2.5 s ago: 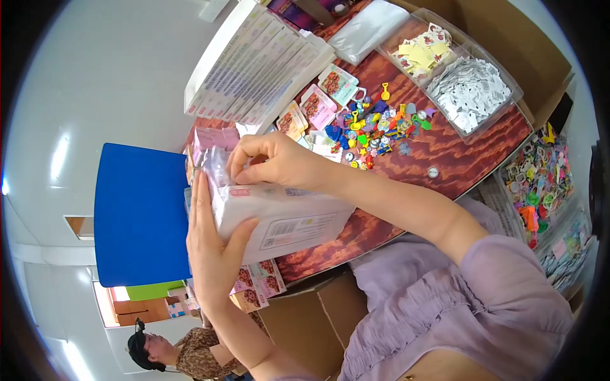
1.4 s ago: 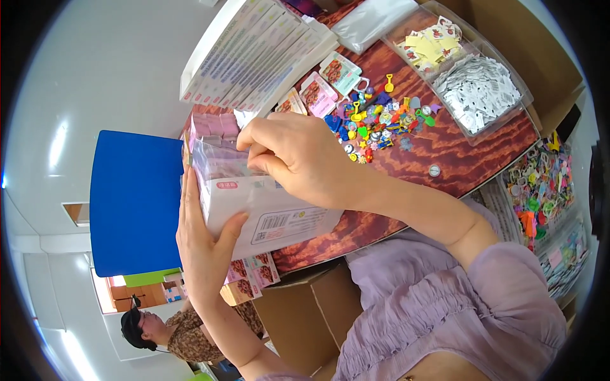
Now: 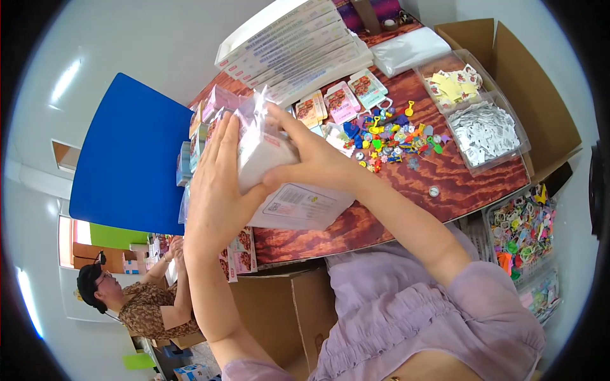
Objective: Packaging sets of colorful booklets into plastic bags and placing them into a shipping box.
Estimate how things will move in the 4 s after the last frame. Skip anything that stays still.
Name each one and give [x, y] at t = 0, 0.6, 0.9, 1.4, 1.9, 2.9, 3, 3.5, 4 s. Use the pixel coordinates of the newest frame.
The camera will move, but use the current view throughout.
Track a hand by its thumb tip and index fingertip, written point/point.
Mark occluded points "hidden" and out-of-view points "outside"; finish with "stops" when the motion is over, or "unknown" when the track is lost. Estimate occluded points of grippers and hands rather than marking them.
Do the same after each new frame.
plastic-wrapped tray of pastel booklets: [281, 181] [296, 188] [291, 184] [265, 172] [276, 183] [380, 238] [375, 237] [276, 315] [247, 373]
left hand: [264, 184]/[232, 119] [247, 193]/[233, 123] [250, 201]/[226, 132] [144, 267]/[130, 247] [235, 185]/[226, 160] [296, 256]/[342, 231] [295, 255]/[337, 226] [259, 332]/[272, 309] outside
right hand: [266, 178]/[265, 106] [264, 147]/[250, 125] [260, 136]/[245, 129] [309, 106]/[298, 95] [225, 163]/[223, 147] [404, 211]/[385, 207] [401, 242]/[382, 207] [299, 346]/[262, 293] [302, 308]/[297, 306]

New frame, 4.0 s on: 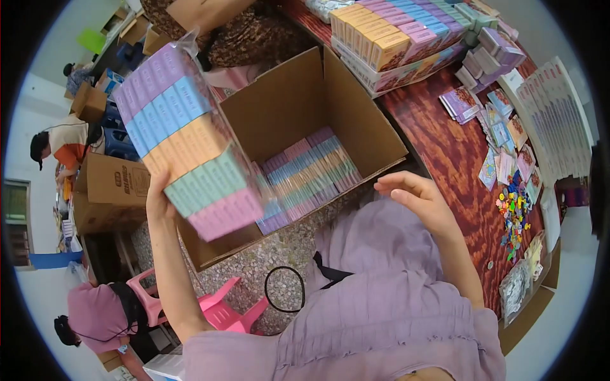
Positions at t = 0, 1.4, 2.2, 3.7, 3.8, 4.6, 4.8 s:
plastic-wrapped tray of pastel booklets: [189, 148] [284, 185] [287, 185] [290, 191] [294, 189] [295, 188] [289, 191]
left hand: [160, 166]/[170, 156] [272, 191]/[269, 178] [306, 182]/[302, 168] [281, 183]/[268, 180] [285, 183]/[271, 179] [286, 178]/[272, 179] [280, 182]/[274, 183]
right hand: [394, 196]/[382, 182] [386, 197]/[384, 191] [378, 213]/[380, 208] [386, 215]/[388, 206] stops

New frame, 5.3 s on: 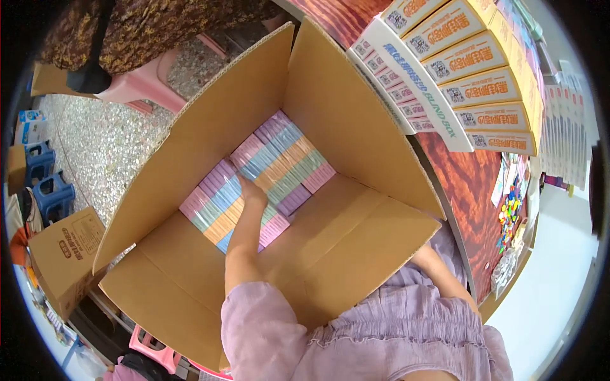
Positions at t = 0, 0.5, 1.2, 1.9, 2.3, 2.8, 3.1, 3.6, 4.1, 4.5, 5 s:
plastic-wrapped tray of pastel booklets: [240, 206] [254, 209] [307, 246] stops
tray of pastel booklets with green and orange ends: [477, 67] [477, 67] [453, 6] [494, 220] [507, 198] [503, 201] [512, 205] stops
clear plastic bag: hidden hidden hidden hidden hidden [531, 194] [526, 185] [527, 190] [525, 188] [536, 196] [577, 233]
left hand: [265, 191]/[255, 180] [276, 203]/[267, 190] outside [487, 234]/[476, 225] [499, 196]/[491, 192] [490, 198]/[483, 181] [494, 211]/[493, 180] [487, 212]/[486, 183] [488, 219]/[486, 189] [486, 200]/[488, 168] [550, 212]/[558, 186]
right hand: [388, 243]/[388, 231] [403, 264]/[392, 252] [479, 34]/[447, 29] [515, 230]/[510, 212] [513, 201]/[509, 183] [529, 191]/[533, 192] [521, 193]/[525, 194] [530, 196]/[531, 199] [521, 194]/[522, 194] [544, 203]/[543, 202] [590, 223]/[587, 225]

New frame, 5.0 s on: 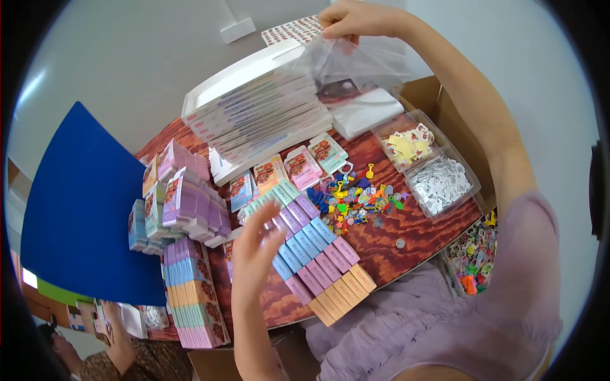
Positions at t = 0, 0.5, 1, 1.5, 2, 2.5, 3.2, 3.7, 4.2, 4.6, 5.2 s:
tray of pastel booklets with green and orange ends: [307, 250] [307, 250] [307, 250] [307, 250] [307, 250] [307, 250] [305, 257] [335, 278] [325, 296] stops
clear plastic bag: [357, 65] [251, 175] [208, 174] [197, 188] [187, 204] [222, 220] [229, 224] [261, 228] [252, 220] [261, 229] [248, 226]
left hand: [282, 232]/[263, 201] [207, 173]/[217, 178] [155, 224]/[144, 197] [156, 169]/[161, 176] [140, 172]/[136, 170] [239, 253]/[240, 247] [269, 259]/[280, 251] [292, 274]/[292, 262] [220, 222]/[211, 215] [239, 218]/[230, 214] [225, 230]/[206, 232]
right hand: [329, 36]/[338, 40] [232, 174]/[200, 159] [197, 138]/[198, 140] [172, 157]/[158, 151] [224, 213]/[210, 208] [322, 185]/[317, 190] [321, 214]/[312, 209] [345, 225]/[333, 231] [324, 242]/[319, 251] [278, 212]/[271, 188] [279, 206]/[278, 203]

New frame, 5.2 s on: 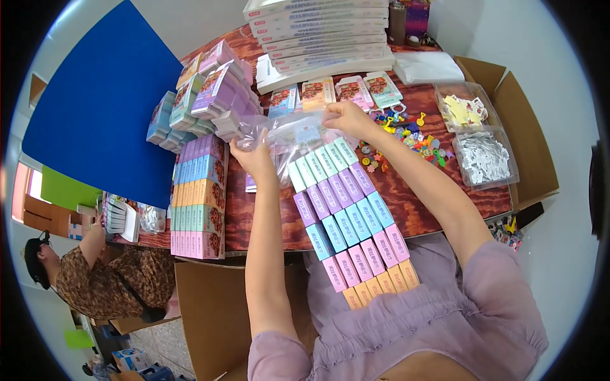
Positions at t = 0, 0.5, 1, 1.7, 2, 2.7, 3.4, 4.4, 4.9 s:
clear plastic bag: [286, 135] [288, 129] [277, 78] [266, 66] [265, 73] [274, 75] [283, 80] [294, 108] [298, 111]
left hand: [259, 135]/[238, 133] [267, 104]/[239, 110] [241, 69]/[238, 64] [208, 76]/[211, 71] [255, 97]/[266, 97] [251, 86]/[239, 84] [254, 97]/[242, 92] [266, 127]/[257, 132] [274, 136]/[262, 140]
right hand: [324, 124]/[324, 121] [322, 128]/[324, 128] [311, 57]/[319, 58] [293, 39]/[295, 22] [294, 63]/[296, 55] [300, 76]/[296, 69] [315, 45]/[314, 43] [332, 116]/[335, 113] [333, 123]/[338, 116]

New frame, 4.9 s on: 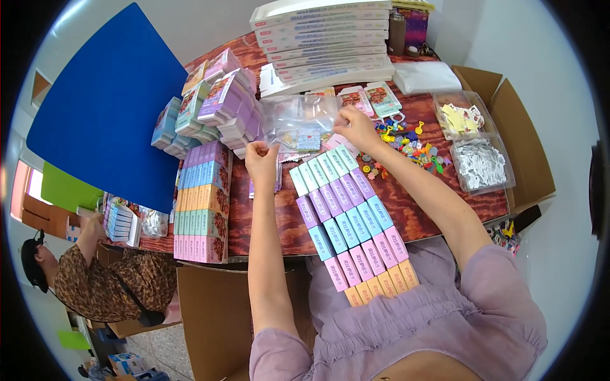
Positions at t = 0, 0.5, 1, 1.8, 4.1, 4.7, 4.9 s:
clear plastic bag: [300, 119] [293, 124] [286, 125] [304, 124] [283, 118] [307, 131] [308, 130]
left hand: [276, 144]/[265, 147] [276, 139]/[266, 145] [261, 143]/[252, 144] [272, 106]/[271, 112] [262, 130]/[263, 130] [294, 163]/[292, 164] [295, 162]/[296, 164]
right hand: [334, 131]/[339, 125] [305, 120]/[305, 113] [305, 94]/[302, 102] [301, 100]/[291, 106] [317, 108]/[300, 87] [345, 142]/[346, 142] [343, 142]/[345, 146]

